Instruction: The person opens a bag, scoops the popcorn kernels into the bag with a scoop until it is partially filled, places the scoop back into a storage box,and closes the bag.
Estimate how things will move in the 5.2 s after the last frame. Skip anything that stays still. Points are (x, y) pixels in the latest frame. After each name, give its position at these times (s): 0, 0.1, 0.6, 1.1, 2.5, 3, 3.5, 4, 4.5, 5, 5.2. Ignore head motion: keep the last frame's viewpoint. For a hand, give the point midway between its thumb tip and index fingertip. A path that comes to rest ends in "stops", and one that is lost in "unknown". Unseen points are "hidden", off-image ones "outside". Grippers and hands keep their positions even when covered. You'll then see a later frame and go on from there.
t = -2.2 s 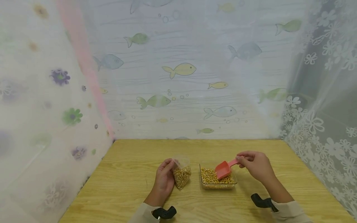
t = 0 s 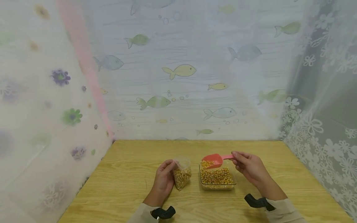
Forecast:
pink plastic scoop: (215, 160) (214, 159) (201, 154) (194, 153) (195, 150) (202, 152) (211, 161) (214, 168) (220, 168) (229, 166) (230, 165)
left hand: (172, 163) (173, 163) (172, 163) (173, 163) (171, 162) (168, 161) stops
right hand: (230, 152) (230, 150) (218, 143) (209, 142) (205, 137) (217, 141) (226, 151) (227, 156) (231, 155) stops

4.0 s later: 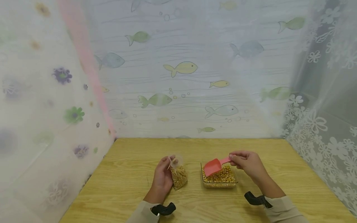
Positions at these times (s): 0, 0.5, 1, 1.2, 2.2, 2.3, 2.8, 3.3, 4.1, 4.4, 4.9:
pink plastic scoop: (215, 166) (222, 166) (230, 164) (231, 164) (228, 166) (227, 167) (224, 168) (222, 168) (221, 168) (221, 167) (220, 163)
right hand: (228, 154) (233, 153) (237, 152) (235, 152) (235, 153) (236, 153) (235, 156) (233, 158) (234, 157) (234, 156) (234, 154)

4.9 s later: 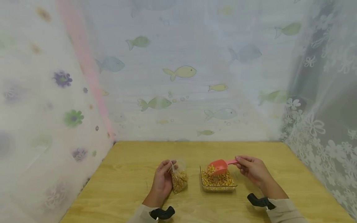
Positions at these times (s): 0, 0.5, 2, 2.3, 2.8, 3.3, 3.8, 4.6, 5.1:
pink plastic scoop: (220, 166) (218, 161) (190, 155) (189, 156) (189, 156) (187, 154) (192, 153) (216, 166) (215, 168)
right hand: (234, 156) (232, 152) (206, 142) (204, 142) (202, 141) (200, 139) (206, 139) (233, 157) (231, 162)

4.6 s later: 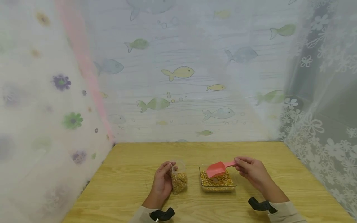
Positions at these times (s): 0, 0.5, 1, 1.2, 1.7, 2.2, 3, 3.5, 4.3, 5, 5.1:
left hand: (169, 163) (169, 163) (169, 163) (169, 163) (170, 163) (170, 163) (172, 176) (171, 173) (171, 170) stops
right hand: (233, 158) (231, 163) (228, 157) (208, 159) (179, 163) (178, 165) (180, 168) (184, 165) (191, 171) (180, 169) (178, 170)

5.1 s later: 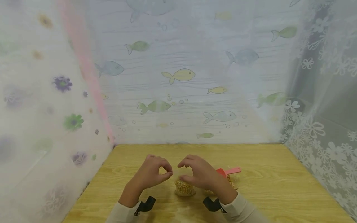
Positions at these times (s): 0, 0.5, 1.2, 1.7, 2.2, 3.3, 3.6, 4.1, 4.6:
clear zip bag of kernels: (184, 184) (185, 185) (184, 186) (184, 186) (184, 185) (185, 184) (185, 184) (185, 182) (186, 176)
right hand: (178, 173) (176, 175) (176, 176) (175, 175) (176, 175) (187, 174) (191, 174) (195, 170) (195, 166)

